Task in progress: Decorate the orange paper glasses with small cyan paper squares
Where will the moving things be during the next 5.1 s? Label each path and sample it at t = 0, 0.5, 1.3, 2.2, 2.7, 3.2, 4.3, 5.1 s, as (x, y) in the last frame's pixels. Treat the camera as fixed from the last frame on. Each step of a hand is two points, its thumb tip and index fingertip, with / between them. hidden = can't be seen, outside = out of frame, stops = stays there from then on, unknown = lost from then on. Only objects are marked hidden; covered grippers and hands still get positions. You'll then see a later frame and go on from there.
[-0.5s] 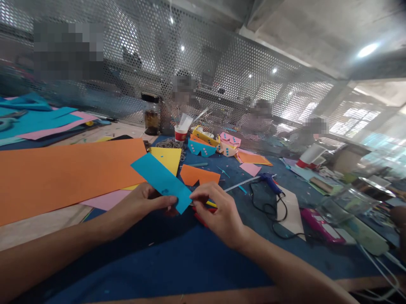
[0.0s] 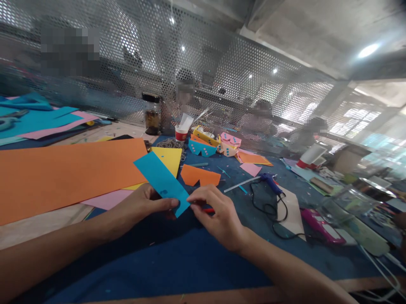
wide cyan paper strip: (162, 183) (167, 184) (170, 180) (170, 178) (171, 178) hidden (156, 163) (150, 164)
red and yellow scissors: (205, 210) (205, 210) (204, 210) (201, 210) (203, 211) (199, 207) (198, 207) (208, 176)
right hand: (194, 203)/(187, 202) (193, 205)/(186, 205) (194, 205)/(187, 206) (193, 207)/(187, 207) (194, 206)/(188, 206) (197, 200)/(192, 198) (202, 213)/(207, 204) (193, 190)/(204, 184)

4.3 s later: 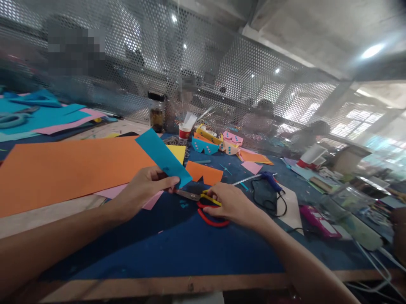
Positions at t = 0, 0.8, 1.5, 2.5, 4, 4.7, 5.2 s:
wide cyan paper strip: (164, 158) (159, 158) (160, 165) (159, 179) (156, 187) stops
red and yellow scissors: (201, 201) (212, 172) (205, 167) (205, 164) (214, 183) (205, 194) (205, 194)
left hand: (182, 182)/(177, 185) (181, 175)/(175, 181) (182, 177)/(176, 185) (157, 144)/(165, 152) (174, 164)/(170, 167) (174, 164)/(171, 168) (175, 167)/(173, 169)
right hand: (206, 207)/(209, 199) (198, 183)/(208, 179) (188, 180)/(201, 174) (195, 183)/(202, 174) (205, 191)/(213, 198) (202, 202)/(212, 202) (202, 203)/(211, 203)

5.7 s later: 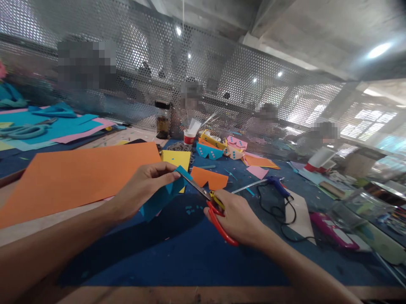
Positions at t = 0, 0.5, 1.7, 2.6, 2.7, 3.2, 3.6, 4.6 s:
wide cyan paper strip: (164, 194) (164, 194) (164, 195) (164, 194) (164, 194) (164, 194) (164, 195) (165, 179)
red and yellow scissors: (211, 201) (211, 202) (211, 202) (212, 202) (212, 202) (211, 201) (211, 200) (227, 178)
left hand: (182, 174)/(181, 176) (181, 173)/(180, 177) (183, 173)/(180, 177) (182, 174)/(179, 179) (182, 174)/(179, 178) (183, 174)/(178, 180) (182, 174)/(179, 177) (192, 200)/(195, 197)
right hand: (208, 209)/(218, 209) (210, 210)/(218, 211) (211, 208)/(218, 212) (213, 207)/(217, 213) (213, 207)/(217, 213) (215, 208)/(219, 213) (214, 205)/(220, 211) (225, 183)/(232, 191)

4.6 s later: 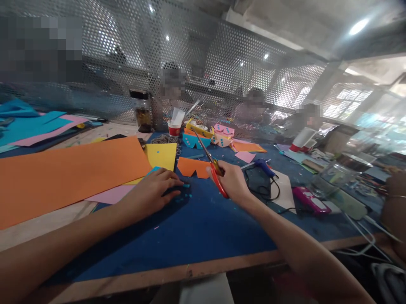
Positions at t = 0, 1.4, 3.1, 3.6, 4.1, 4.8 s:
wide cyan paper strip: (152, 173) hidden (142, 179) stops
red and yellow scissors: (213, 165) (217, 161) (228, 163) (226, 165) (226, 167) (226, 168)
small thin cyan paper piece: (187, 186) (187, 186) (187, 186) (187, 186) (187, 186) (175, 174)
left hand: (180, 190)/(184, 186) (178, 177)/(176, 179) unknown
right hand: (212, 170)/(219, 177) (213, 166)/(220, 174) (228, 166)/(232, 165) (227, 168)/(232, 168) (227, 169)/(232, 169) (228, 161)/(230, 159)

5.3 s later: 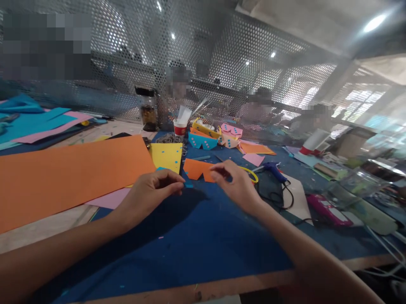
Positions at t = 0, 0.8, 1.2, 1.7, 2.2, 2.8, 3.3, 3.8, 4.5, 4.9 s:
small thin cyan paper piece: (188, 185) (194, 189) (194, 189) (195, 187) (194, 187) (196, 189) (191, 192) (192, 192) (194, 196) (194, 196)
left hand: (186, 183)/(184, 183) (192, 190)/(189, 195) (191, 190)/(189, 195) (191, 188)/(188, 196) (192, 188)/(189, 196) (191, 190)/(191, 197) (189, 187)/(185, 201) (191, 193)/(186, 205) (194, 198)/(191, 204) (195, 199)/(191, 204)
right hand: (213, 173)/(211, 172) (199, 184)/(196, 188) (200, 185)/(199, 189) (202, 180)/(202, 187) (200, 185)/(201, 187) (203, 186)/(203, 188) (193, 201)/(195, 199) (194, 194)/(194, 190) (198, 191)/(198, 193) (198, 191)/(198, 192)

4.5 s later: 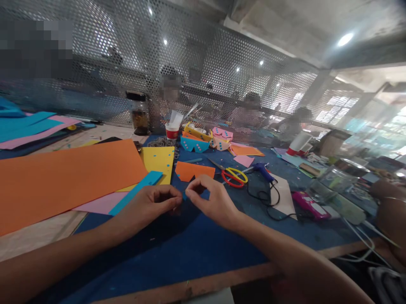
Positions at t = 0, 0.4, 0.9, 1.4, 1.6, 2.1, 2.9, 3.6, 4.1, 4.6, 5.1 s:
right hand: (189, 192)/(188, 194) (189, 192)/(188, 194) (189, 192)/(189, 194) (188, 193)/(187, 194) (188, 192)/(188, 195) (189, 198)/(182, 196) (184, 204)/(183, 204) (181, 204)/(183, 202) (182, 199)/(184, 197) stops

